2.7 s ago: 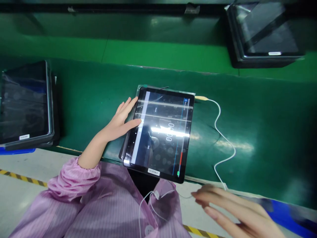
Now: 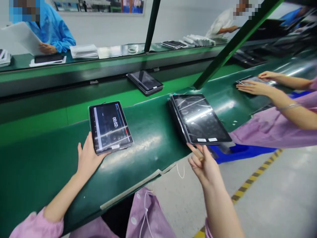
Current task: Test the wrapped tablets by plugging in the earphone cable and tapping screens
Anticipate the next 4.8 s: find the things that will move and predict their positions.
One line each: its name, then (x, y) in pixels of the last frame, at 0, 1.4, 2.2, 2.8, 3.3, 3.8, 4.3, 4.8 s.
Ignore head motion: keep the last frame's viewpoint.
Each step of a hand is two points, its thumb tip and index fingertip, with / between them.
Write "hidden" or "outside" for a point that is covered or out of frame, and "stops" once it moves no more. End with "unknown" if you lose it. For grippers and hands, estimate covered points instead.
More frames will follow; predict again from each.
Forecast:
film-wrapped black tablet: (111, 127) (109, 115) stops
film-wrapped tablet with two labels: (201, 119) (94, 190) (93, 190) (90, 191) (90, 191) (88, 192) (89, 191) (90, 189)
white earphone cable: (180, 173) outside (134, 221) (127, 201) (126, 200) (130, 196) (138, 192) (118, 185)
left hand: (110, 148)/(93, 129) (59, 185)/(77, 173) (68, 180)/(68, 169) (60, 212)/(63, 189) (74, 218)/(68, 193) outside/(111, 212) (75, 212)/(75, 191) (67, 181)/(63, 163)
right hand: (202, 142)/(196, 146) outside unknown

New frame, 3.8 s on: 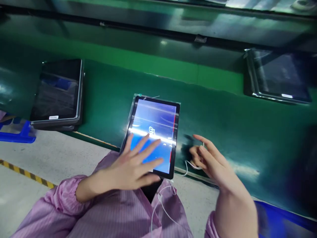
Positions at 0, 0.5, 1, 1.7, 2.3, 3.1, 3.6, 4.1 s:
white earphone cable: (186, 171) (202, 176) (192, 156) (194, 153) (194, 150) (195, 148) (196, 145) (194, 154)
left hand: (159, 183)/(165, 165) (135, 140)/(138, 126) (138, 114)/(137, 99) (136, 112)/(135, 94) unknown
right hand: (196, 145)/(193, 138) (223, 150)/(214, 139) (188, 107)/(185, 108) (190, 103)/(187, 108) (188, 101)/(187, 106) (189, 100)/(188, 107) (187, 101)/(185, 108) (183, 104)/(184, 107)

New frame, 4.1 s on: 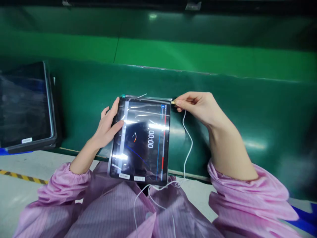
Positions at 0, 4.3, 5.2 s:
white earphone cable: (187, 159) (182, 153) (189, 145)
left hand: (124, 121)/(119, 97) (125, 139)/(118, 105) (131, 194)/(120, 140)
right hand: (172, 102)/(174, 104) (191, 149)/(185, 146) (171, 111)/(168, 107)

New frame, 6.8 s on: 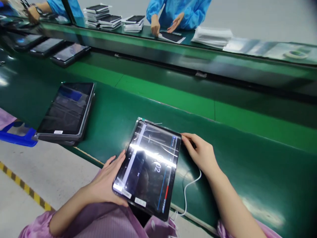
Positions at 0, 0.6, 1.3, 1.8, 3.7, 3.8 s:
film-wrapped tablet with two labels: (148, 168) (147, 168) (146, 166) (157, 165) (162, 163) (164, 164)
white earphone cable: (187, 188) (186, 189) (186, 188) (187, 194) outside outside
left hand: (126, 206)/(123, 153) (126, 207)/(123, 152) (126, 204)/(122, 152) (130, 205)/(125, 156) (169, 206)/(162, 172) (170, 201)/(165, 170)
right hand: (182, 137)/(178, 136) (182, 137)/(178, 137) (183, 136)/(179, 137) (187, 141)/(185, 142) outside outside

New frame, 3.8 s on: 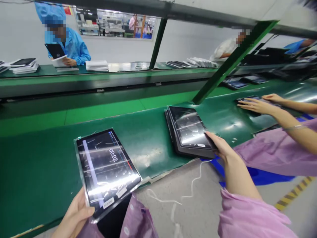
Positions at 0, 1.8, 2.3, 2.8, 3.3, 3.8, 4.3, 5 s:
film-wrapped tablet with two labels: (108, 172) (212, 129) (212, 129) (212, 129) (212, 129) (212, 129) (212, 129) hidden
film-wrapped black tablet: (190, 128) (176, 135) (171, 137) (107, 160) (93, 168) (96, 170) (98, 168) (97, 166)
white earphone cable: (191, 192) hidden (149, 218) (136, 226) (122, 214) (111, 221) (120, 212) (113, 237)
left hand: (96, 200)/(98, 178) (165, 158)/(159, 139) (156, 130)/(159, 139) (84, 172)/(91, 167) (68, 172)/(72, 162) (75, 161)/(80, 155) (77, 183)/(77, 164) (79, 200)/(77, 174)

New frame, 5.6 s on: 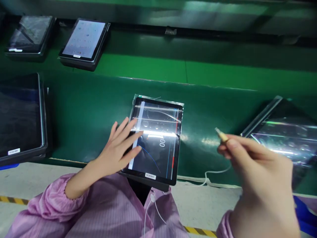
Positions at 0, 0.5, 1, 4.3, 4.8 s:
white earphone cable: (206, 177) (204, 160) (206, 157) (206, 152) (206, 152)
left hand: (138, 147)/(145, 132) (136, 120)/(134, 107) (136, 114)/(136, 104) (141, 133)/(140, 102) (142, 137)/(139, 102)
right hand: (222, 140)/(217, 137) (190, 108)/(189, 108) (188, 107)/(185, 107) unknown

